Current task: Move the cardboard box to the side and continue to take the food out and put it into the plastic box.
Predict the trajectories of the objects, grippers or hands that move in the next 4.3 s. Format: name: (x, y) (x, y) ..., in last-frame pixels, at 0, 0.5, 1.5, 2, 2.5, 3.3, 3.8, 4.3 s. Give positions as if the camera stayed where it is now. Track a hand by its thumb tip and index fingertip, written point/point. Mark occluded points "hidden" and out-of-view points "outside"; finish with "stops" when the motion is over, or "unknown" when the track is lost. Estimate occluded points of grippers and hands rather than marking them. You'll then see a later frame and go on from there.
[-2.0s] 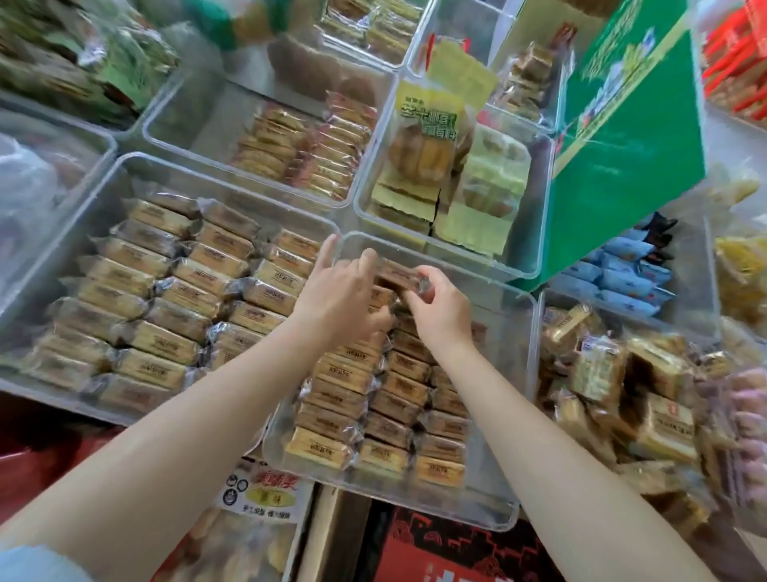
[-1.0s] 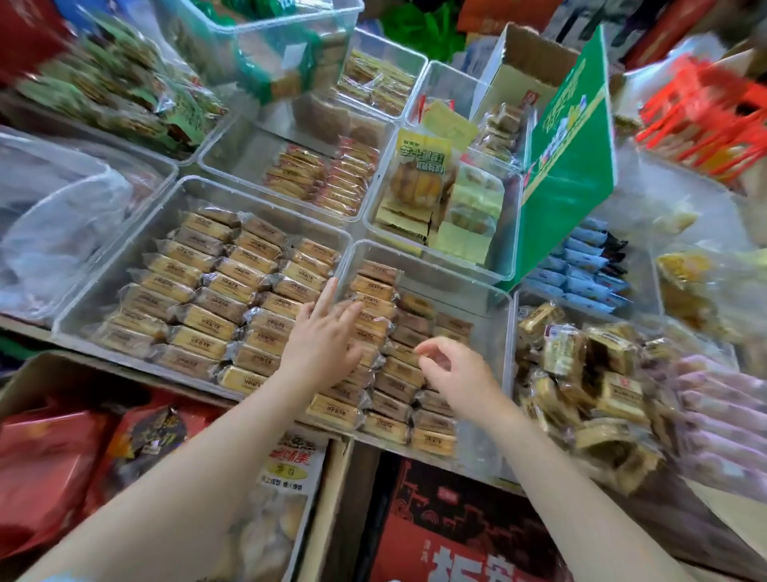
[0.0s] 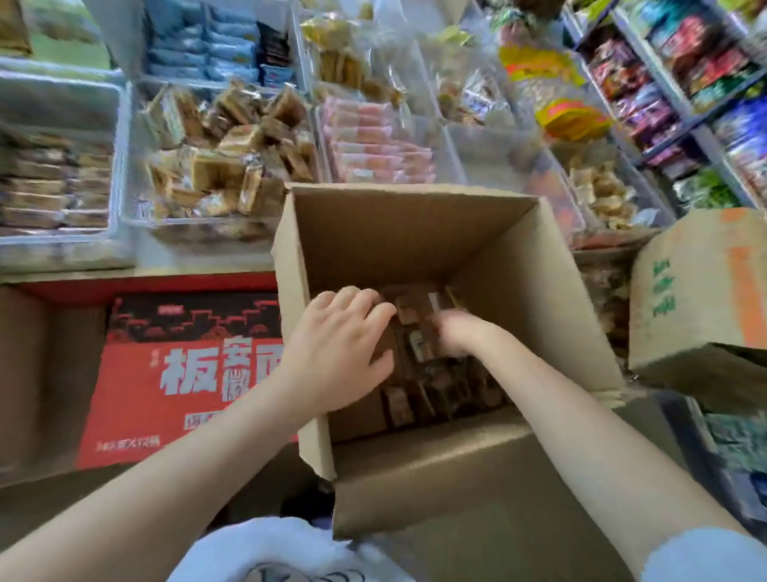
open brown cardboard box: (431, 348) (439, 338) (457, 312) (457, 312) (457, 312) (457, 312) (418, 345) (433, 343)
wrapped brown cake: hidden hidden (144, 180) outside outside outside stops
left hand: (393, 343)/(391, 305) (382, 332)/(376, 314) (126, 163)/(99, 113) outside outside (136, 316)/(160, 308) (372, 308)/(369, 298) (365, 305)/(360, 310)
right hand: (433, 342)/(431, 342) (444, 380)/(423, 368) (169, 160)/(159, 183) outside outside (67, 165)/(91, 209) (423, 286)/(423, 290) (401, 309)/(397, 293)

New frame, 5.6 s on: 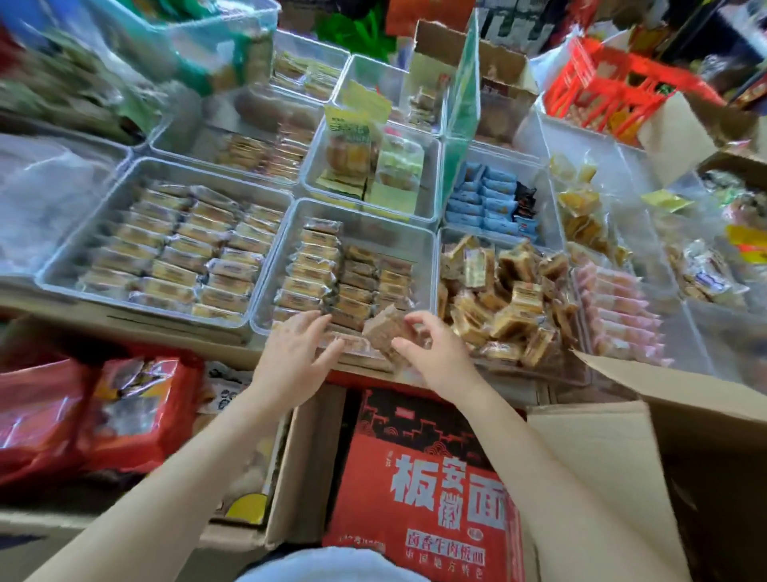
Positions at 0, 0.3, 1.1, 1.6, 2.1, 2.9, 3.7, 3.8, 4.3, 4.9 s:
open brown cardboard box: (671, 474) (671, 474) (671, 474) (721, 571) (743, 561) (595, 401) stops
wrapped brown cake: (389, 331) (348, 320) (344, 324) stops
wrapped yellow cake: hidden hidden hidden hidden hidden (585, 399) (346, 298) (342, 304) (338, 308) (348, 306)
left hand: (342, 337)/(327, 317) (315, 372)/(307, 339) (436, 400)/(437, 375) (701, 482)/(692, 451) (687, 474)/(662, 447) (564, 394)/(561, 376) (320, 345)/(312, 325) (322, 350)/(312, 332) (318, 356)/(311, 326) (573, 487)/(575, 474)
right hand: (394, 337)/(398, 322) (350, 323)/(350, 309) (565, 345)/(548, 350) (652, 457)/(641, 452) (606, 472)/(598, 442) (608, 397)/(582, 395) (355, 304)/(356, 289) (349, 309)/(354, 304) (341, 306)/(348, 304) (656, 442)/(650, 463)

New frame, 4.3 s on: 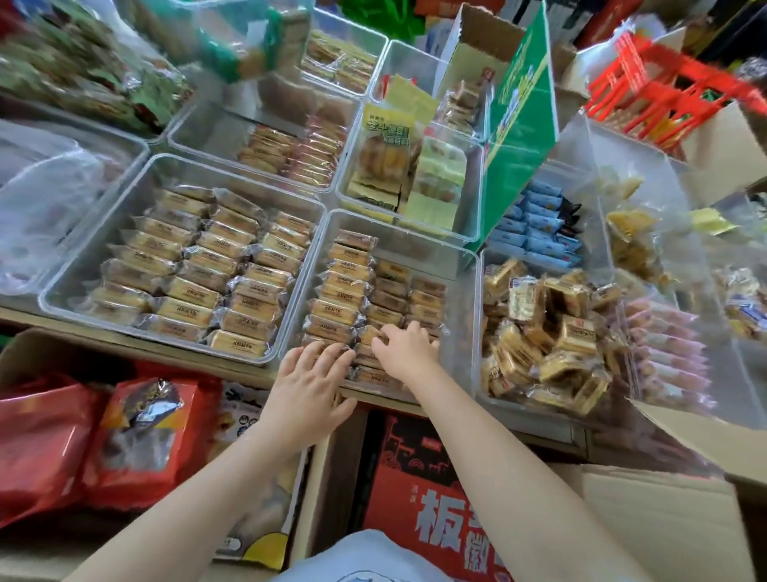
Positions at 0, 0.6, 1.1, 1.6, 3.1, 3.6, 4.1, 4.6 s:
wrapped brown cake: hidden hidden hidden hidden (403, 307) (370, 320) (390, 321) (390, 321)
left hand: (354, 398)/(344, 358) outside/(655, 573) outside outside (379, 384)/(365, 348) (378, 382)/(357, 348) (381, 387)/(360, 337) outside
right hand: (377, 337)/(383, 332) outside outside outside (413, 317)/(411, 298) (360, 322)/(369, 307) (410, 382)/(400, 381) outside

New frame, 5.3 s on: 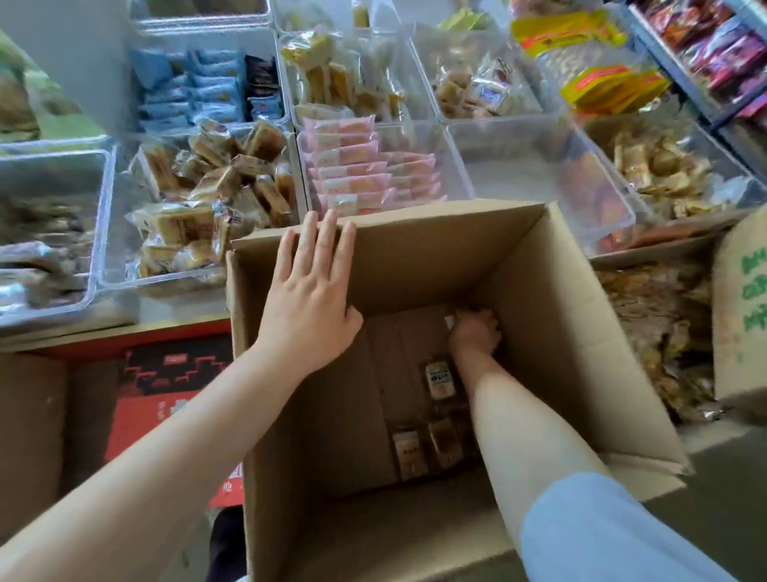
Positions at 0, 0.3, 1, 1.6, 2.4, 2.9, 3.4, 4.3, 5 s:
open brown cardboard box: (437, 390) (442, 387) (186, 286) (186, 286) (186, 286) (186, 286) (409, 403) (417, 392) (417, 392)
wrapped yellow cake: hidden (440, 321) (136, 256) outside (18, 243) stops
wrapped yellow cake with green label: (440, 380) (440, 380) (440, 380) (440, 380) (440, 380) (440, 380) (440, 380) (354, 305) outside
left hand: (347, 302)/(343, 221) (350, 302)/(345, 218) (102, 241)/(127, 226) outside outside (145, 389)/(192, 360) (330, 360)/(326, 334) (283, 333)/(277, 287) outside
right hand: (458, 323)/(467, 316) (437, 333)/(447, 328) (176, 231)/(174, 229) outside outside (207, 293)/(210, 326) (424, 343)/(422, 332) (357, 290)/(349, 295) outside

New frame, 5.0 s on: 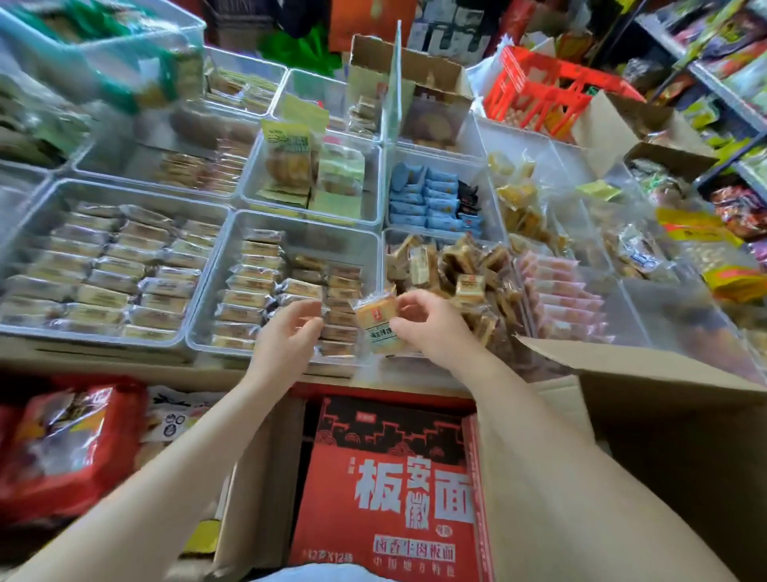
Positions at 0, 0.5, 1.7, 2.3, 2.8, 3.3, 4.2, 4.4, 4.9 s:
wrapped yellow cake with green label: (380, 323) (312, 260) (306, 276) stops
wrapped brown cake: hidden hidden hidden hidden (643, 501) (554, 379) (318, 255) (303, 264) (306, 262)
left hand: (320, 317)/(326, 304) (270, 314)/(264, 288) (486, 422)/(480, 394) (638, 535)/(611, 503) (673, 504)/(662, 478) (555, 380)/(543, 349) (298, 286)/(293, 261) (293, 289)/(290, 275) (292, 307)/(296, 284)
right hand: (390, 322)/(390, 309) (319, 270)/(316, 259) (586, 406)/(575, 432) (668, 541)/(648, 531) (657, 501)/(649, 480) (567, 377)/(543, 359) (333, 264)/(329, 249) (322, 270)/(308, 255) (318, 272)/(314, 254)

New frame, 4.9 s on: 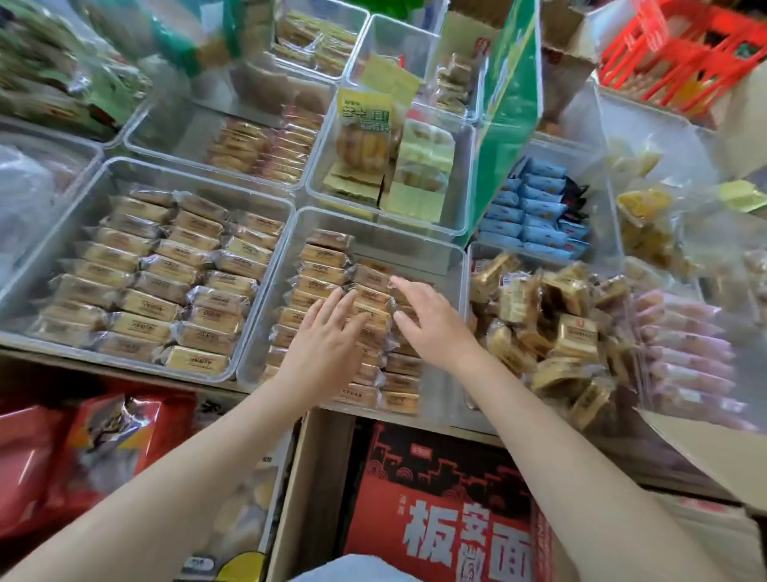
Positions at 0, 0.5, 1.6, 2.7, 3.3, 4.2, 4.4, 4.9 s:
open brown cardboard box: (707, 498) (707, 498) outside (698, 494) stops
wrapped brown cake: hidden hidden outside (460, 361) (422, 262) (384, 267) stops
left hand: (360, 344)/(366, 312) outside/(696, 566) outside (366, 365)/(372, 346) (384, 334)/(382, 276) (395, 321)/(381, 258) (399, 317)/(384, 253) (381, 278)/(381, 260)
right hand: (396, 307)/(391, 280) outside outside (465, 372)/(475, 357) (425, 264)/(431, 264) (402, 274)/(401, 259) (395, 310)/(395, 321) (385, 301)/(386, 316)

